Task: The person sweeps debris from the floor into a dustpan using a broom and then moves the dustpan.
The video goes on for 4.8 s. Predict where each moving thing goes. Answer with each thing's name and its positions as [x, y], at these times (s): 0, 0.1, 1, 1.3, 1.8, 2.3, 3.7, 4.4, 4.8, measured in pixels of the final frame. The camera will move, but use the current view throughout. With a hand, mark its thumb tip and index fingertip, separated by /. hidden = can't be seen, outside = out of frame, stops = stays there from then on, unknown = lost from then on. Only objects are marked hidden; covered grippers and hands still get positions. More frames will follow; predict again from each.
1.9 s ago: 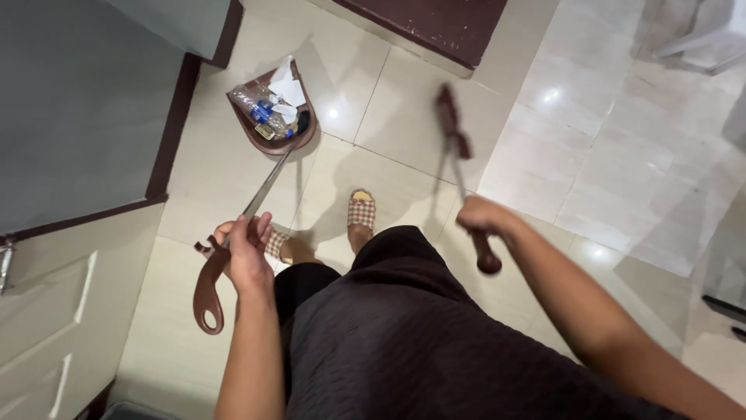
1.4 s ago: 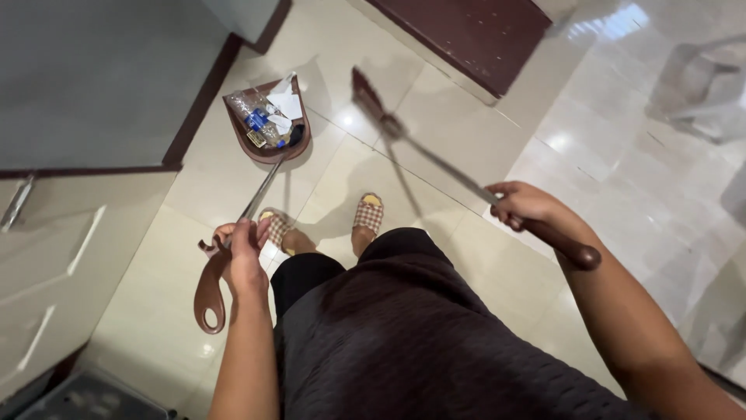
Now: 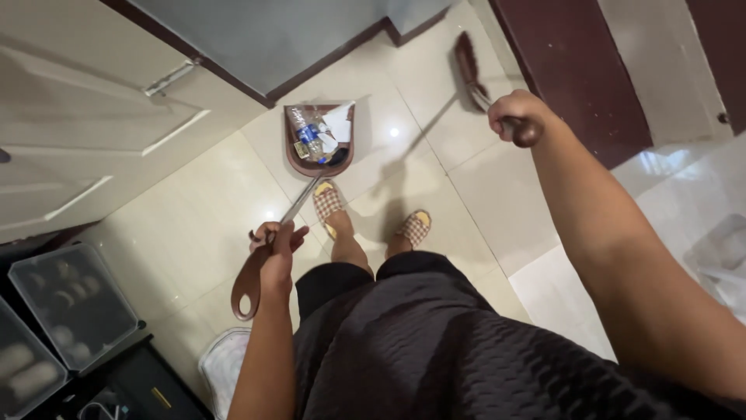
brown broom with metal handle: [483, 102] [476, 88] [438, 120] [423, 121] [456, 167] [417, 107] [371, 93] [425, 124] [381, 70]
brown long-handled dustpan: [319, 146] [314, 142] [294, 134] [294, 137] [296, 143] [294, 147] [237, 170] [247, 166] [242, 173]
left hand: [290, 226]/[282, 231] [284, 224]/[277, 232] [270, 207]/[262, 215] [270, 214]/[261, 221] [271, 218]/[263, 223] [266, 227]/[258, 233] [238, 257]/[235, 261] [239, 251]/[234, 256] [238, 257]/[236, 263]
right hand: [496, 121]/[499, 125] [486, 111]/[488, 113] [480, 169]/[474, 157] [454, 179]/[458, 176] [510, 220]/[499, 205] [438, 151]/[442, 155] [447, 105]/[431, 86] [514, 131]/[484, 105] [449, 70]/[450, 67]

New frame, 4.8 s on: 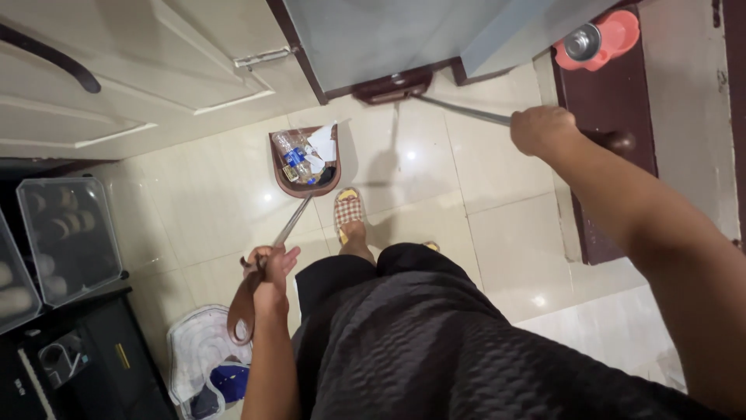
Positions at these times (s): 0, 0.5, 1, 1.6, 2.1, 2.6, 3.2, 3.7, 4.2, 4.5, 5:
brown broom with metal handle: [464, 111] [480, 142] [503, 98] [504, 198] [521, 154] [502, 233] [531, 218] [556, 243] [522, 249] [523, 261] [473, 204]
brown long-handled dustpan: [307, 167] [306, 166] [321, 161] [330, 145] [332, 137] [350, 137] [377, 171] [403, 228] [392, 268] [380, 269] [362, 285]
left hand: [279, 246]/[274, 251] [279, 243]/[272, 246] [282, 239]/[276, 243] [279, 216]/[274, 222] [273, 202]/[265, 207] [289, 198]/[282, 203] [327, 247]/[318, 250] [363, 316]/[355, 320] [362, 346]/[357, 353] [347, 349]/[342, 356] [355, 376]/[347, 386]
right hand: [530, 132]/[529, 129] [549, 152]/[547, 148] [570, 108]/[563, 101] [570, 228]/[569, 220] [564, 195]/[563, 193] [554, 291]/[553, 270] [567, 264]/[569, 260] [612, 289]/[609, 276] [572, 289]/[569, 271] [586, 295]/[591, 294] [522, 238]/[514, 215]

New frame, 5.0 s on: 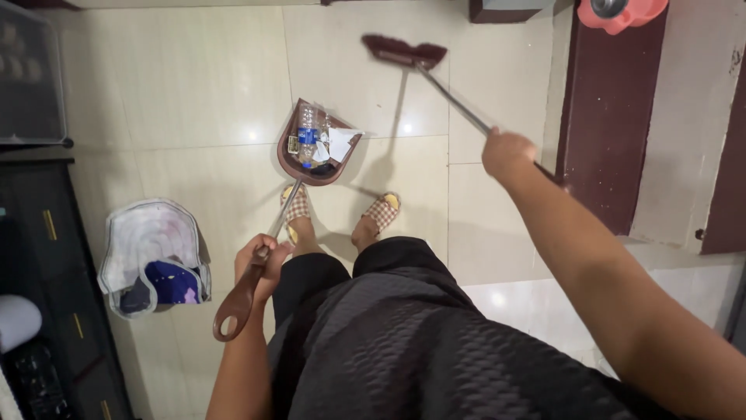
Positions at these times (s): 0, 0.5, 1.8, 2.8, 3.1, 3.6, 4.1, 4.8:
brown broom with metal handle: [457, 104] [495, 188] [451, 222] [470, 235] [454, 228] [414, 234] [417, 199] [451, 242]
brown long-handled dustpan: [316, 150] [333, 170] [329, 170] [328, 174] [323, 174] [316, 177] [306, 180] [302, 180]
left hand: [287, 245]/[276, 254] [291, 238]/[282, 245] [313, 202]/[304, 204] [296, 216]/[285, 221] [295, 212]/[285, 217] [287, 209]/[274, 213] [276, 213]/[264, 218] [266, 217]/[254, 220]
right hand: [499, 148]/[497, 127] [558, 233]/[555, 224] [489, 268]/[494, 271] [506, 281]/[508, 278] [465, 262]/[471, 262] [455, 274]/[458, 272] [430, 252]/[439, 225] [481, 294]/[486, 279]

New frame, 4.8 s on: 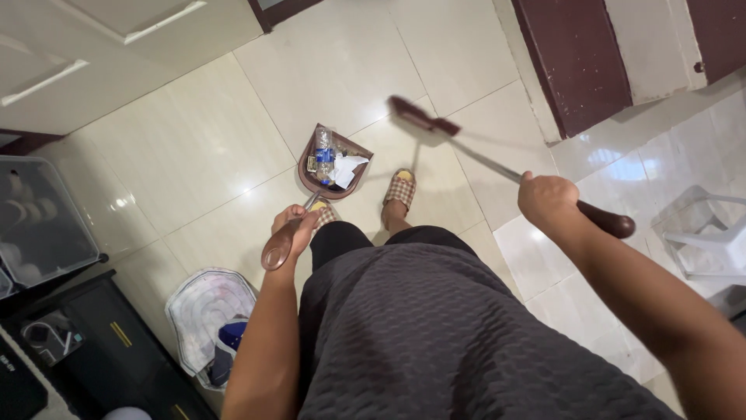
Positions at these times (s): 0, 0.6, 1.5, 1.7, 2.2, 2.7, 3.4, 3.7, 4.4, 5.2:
brown broom with metal handle: [485, 161] [436, 189] [416, 194] [441, 187] [400, 184] [452, 173] [389, 174] [416, 160] [415, 159] [396, 170]
brown long-handled dustpan: [332, 167] [327, 167] [310, 167] [310, 166] [305, 169] [309, 169] [309, 169] [309, 168] [308, 169] [297, 170]
left hand: [317, 212]/[307, 221] [307, 205]/[298, 215] [289, 201]/[284, 207] [289, 204]/[283, 209] [292, 201]/[287, 205] [287, 208]/[281, 214] [286, 204]/[281, 209] [285, 206]/[280, 211] [279, 215]/[271, 222] [269, 216]/[262, 223]
right hand: [536, 189]/[532, 177] [474, 212]/[479, 214] [463, 229]/[461, 211] [497, 210]/[499, 209] [440, 224]/[437, 200] [503, 198]/[509, 198] [436, 204]/[437, 203] [475, 192]/[476, 188] [474, 193]/[472, 188] [457, 201]/[456, 196]

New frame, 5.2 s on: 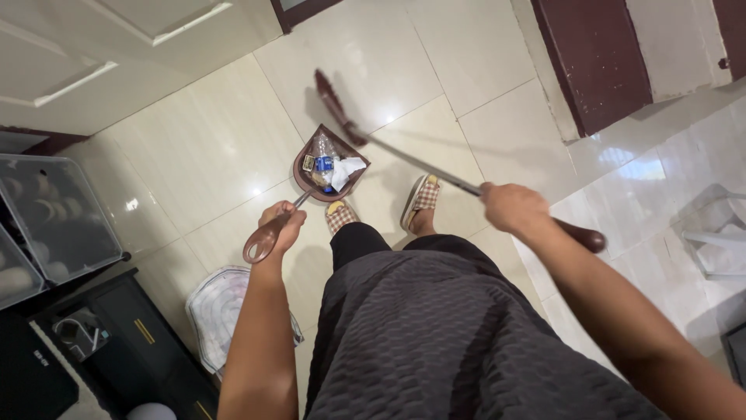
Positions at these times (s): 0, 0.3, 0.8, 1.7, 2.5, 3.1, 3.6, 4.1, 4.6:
brown broom with metal handle: [427, 168] [449, 157] [426, 172] [427, 161] [413, 170] [378, 172] [473, 133] [424, 163] [505, 161]
brown long-handled dustpan: [328, 169] [327, 173] [330, 171] [315, 176] [306, 181] [298, 184] [281, 166] [244, 137] [240, 137]
left hand: [301, 214]/[294, 221] [300, 222]/[292, 225] [302, 217]/[296, 223] [284, 227]/[277, 232] [275, 231]/[270, 237] [268, 232]/[263, 238] [241, 241]/[234, 249] [228, 221]/[224, 231] [223, 225]/[217, 235]
right hand: [491, 198]/[488, 193] [499, 190]/[499, 188] [495, 208]/[491, 201] [493, 192]/[491, 187] [482, 195]/[478, 190] [443, 195]/[437, 190] [531, 168]/[531, 166] [471, 191]/[472, 191] [556, 200]/[558, 198]

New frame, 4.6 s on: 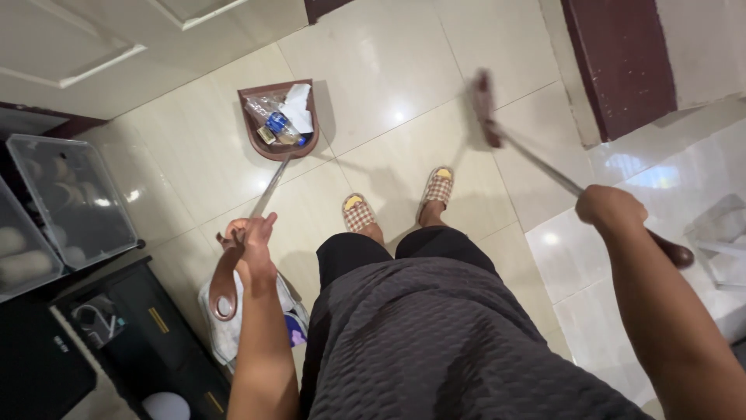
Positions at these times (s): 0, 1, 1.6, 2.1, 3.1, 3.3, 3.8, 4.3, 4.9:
brown broom with metal handle: [541, 165] [575, 208] [638, 194] [601, 155] [577, 154] [603, 155] [597, 163] [568, 175] [559, 160]
brown long-handled dustpan: [281, 127] [394, 82] [511, 68] [487, 67] [419, 111] [417, 103] [411, 103] [426, 85] [412, 73]
left hand: [260, 216]/[253, 227] [349, 165]/[341, 169] [463, 144]/[453, 147] [447, 166]/[438, 173] [407, 213]/[398, 220] [403, 210]/[396, 217] [398, 209]/[388, 217] [393, 184]/[383, 191] [376, 174]/[364, 180]
right hand: [594, 206]/[594, 204] [619, 265]/[614, 263] [668, 221]/[665, 222] [650, 184]/[643, 185] [638, 182]/[633, 182] [680, 189]/[675, 188] [635, 179]/[632, 180] [643, 216]/[639, 216] [584, 187]/[584, 186]

